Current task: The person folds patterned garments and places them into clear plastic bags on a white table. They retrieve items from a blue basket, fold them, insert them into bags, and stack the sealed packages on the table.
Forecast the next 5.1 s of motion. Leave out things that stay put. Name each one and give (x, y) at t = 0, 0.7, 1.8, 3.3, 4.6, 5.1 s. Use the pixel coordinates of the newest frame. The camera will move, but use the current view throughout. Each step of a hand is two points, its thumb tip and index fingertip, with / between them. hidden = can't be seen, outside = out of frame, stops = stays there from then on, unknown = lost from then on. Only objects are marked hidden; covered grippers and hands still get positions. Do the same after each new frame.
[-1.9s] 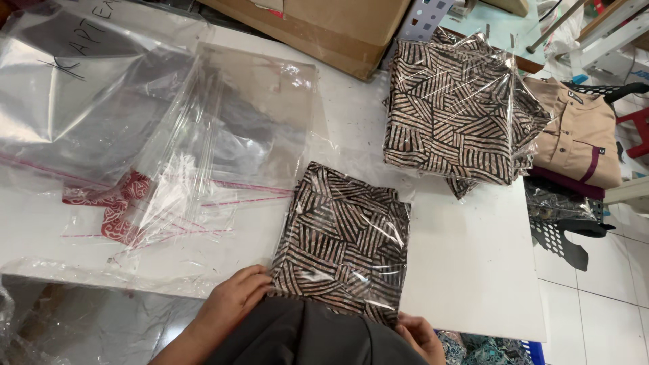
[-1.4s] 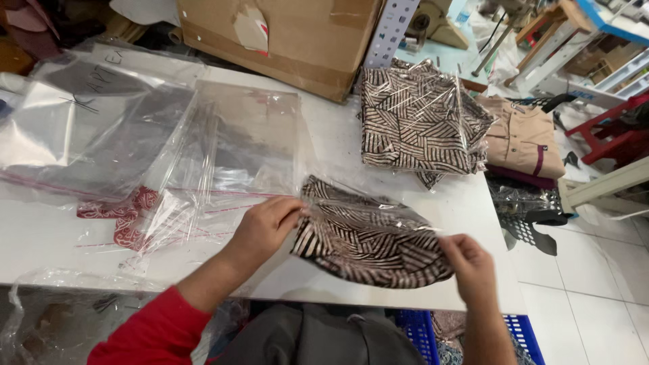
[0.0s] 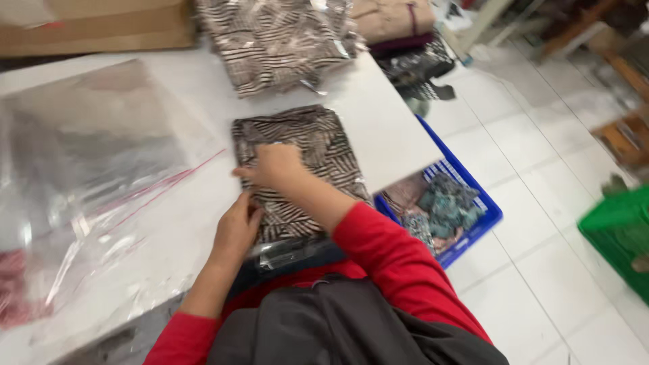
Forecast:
black striped garment in clear bag: (299, 174) (280, 126) (329, 148) (351, 137) (354, 134) (357, 129)
left hand: (261, 210)/(255, 192) (257, 205)/(253, 182) (300, 221)/(303, 212) (315, 201)/(314, 191) (315, 180)/(315, 179) (310, 244)/(316, 231)
right hand: (238, 176)/(268, 161) (330, 110)/(325, 107) (313, 201)/(310, 170) (324, 172)/(319, 152) (323, 175)/(321, 147) (320, 169)/(323, 139)

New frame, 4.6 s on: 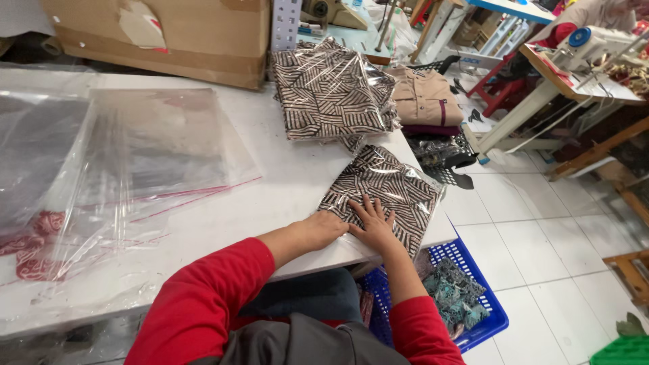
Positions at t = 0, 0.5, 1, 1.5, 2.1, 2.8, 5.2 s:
black striped garment in clear bag: (383, 198) (387, 194) (376, 196) (369, 211) (441, 230) (335, 101) hidden
left hand: (340, 232)/(340, 231) (326, 291)/(333, 281) (305, 232)/(313, 222) (313, 224)/(314, 220) (309, 230)/(306, 223) (301, 234)/(301, 230) unknown
right hand: (347, 229)/(350, 203) (347, 223)/(355, 196) (395, 270)/(393, 266) (417, 267)/(414, 262) (507, 223)/(491, 201) (335, 127)/(341, 111) (403, 283)/(401, 278)

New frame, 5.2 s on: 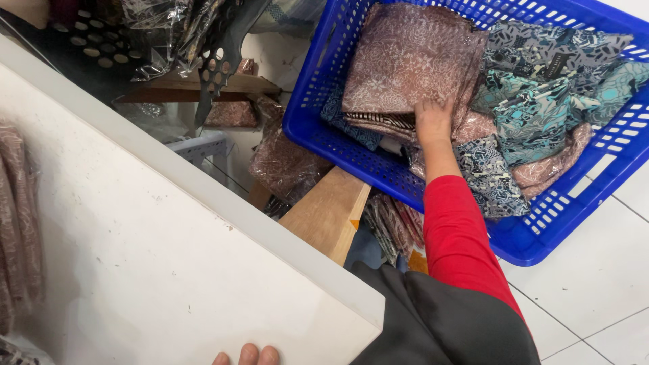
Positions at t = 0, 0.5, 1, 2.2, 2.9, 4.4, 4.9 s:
pink floral garment: (408, 61) (409, 56) (408, 57) hidden outside outside outside
right hand: (422, 111)/(417, 102) (426, 99)/(421, 90) (426, 89)/(422, 86) unknown

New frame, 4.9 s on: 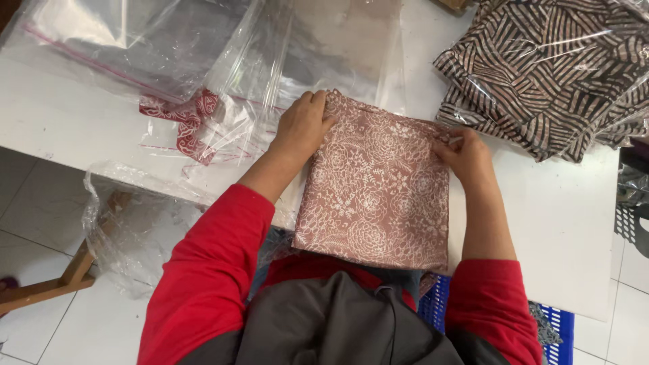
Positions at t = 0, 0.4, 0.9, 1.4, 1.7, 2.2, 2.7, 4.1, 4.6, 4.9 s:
pink floral garment: (375, 182) (373, 175) (372, 170) (371, 187) (359, 187) (214, 116) (150, 134) (287, 190) (287, 187) (290, 179)
clear plastic bag: hidden hidden hidden hidden hidden (338, 75) (341, 68) (355, 84) (365, 100) (361, 108)
left hand: (334, 122)/(323, 100) (328, 118)/(315, 109) (333, 110)/(322, 99) (380, 143)/(367, 135) (377, 132)/(366, 119) (221, 140)/(214, 119) (153, 167)/(141, 141) (340, 203)/(345, 205) (344, 199)/(346, 201) (349, 184)/(349, 186)
right hand: (437, 149)/(453, 137) (436, 133)/(446, 124) (435, 132)/(445, 125) (399, 119)/(414, 93) (360, 111)/(374, 74) (324, 117)/(321, 110) (346, 103)/(348, 94) (387, 96)/(392, 92) (378, 115)/(380, 114) (369, 129)/(366, 124)

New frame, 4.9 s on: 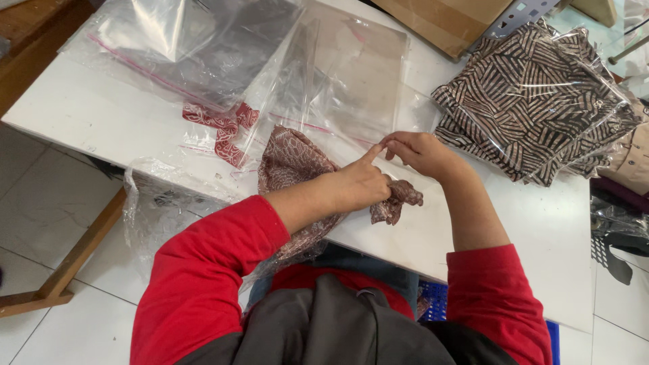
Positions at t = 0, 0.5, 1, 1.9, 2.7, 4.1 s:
pink floral garment: (316, 185) (320, 184) (319, 183) (334, 197) (419, 253) (480, 279)
clear plastic bag: (385, 127) (392, 127) (395, 133) (408, 147) outside (612, 274)
left hand: (371, 192)/(370, 195) (374, 193)/(371, 195) (371, 194)/(370, 194) (384, 187)/(396, 181) (484, 227)/(488, 224) (521, 291)/(534, 298)
right hand: (392, 144)/(388, 141) (401, 153)/(397, 132) (426, 130)/(431, 110) (448, 119)/(448, 103) (507, 221)/(517, 201) (589, 263)/(588, 253)

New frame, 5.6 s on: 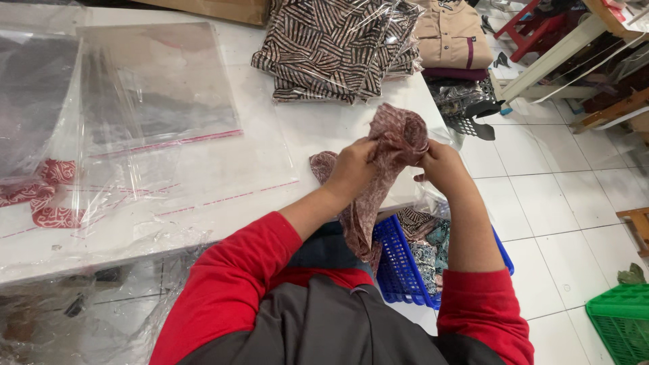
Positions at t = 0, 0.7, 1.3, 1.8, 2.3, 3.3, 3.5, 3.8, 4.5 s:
pink floral garment: (375, 177) (356, 190) (343, 185) (340, 180) (340, 178) (363, 184) (366, 183) stops
clear plastic bag: (441, 172) (389, 110) (381, 112) (388, 125) (400, 139) (426, 147) stops
left hand: (380, 160)/(383, 146) (376, 147)/(382, 142) (366, 143)/(372, 137) (373, 150)/(377, 138) (391, 161)/(392, 159) (403, 186)/(404, 171) (397, 190)/(398, 164) (401, 196)/(409, 170) (386, 163)/(394, 145)
right hand: (418, 149)/(412, 146) (376, 140)/(367, 117) (365, 134)/(358, 116) (377, 149)/(372, 130) (394, 162)/(395, 143) (407, 181)/(411, 163) (401, 175)/(403, 154) (391, 160)/(392, 141) (388, 147)/(395, 127)

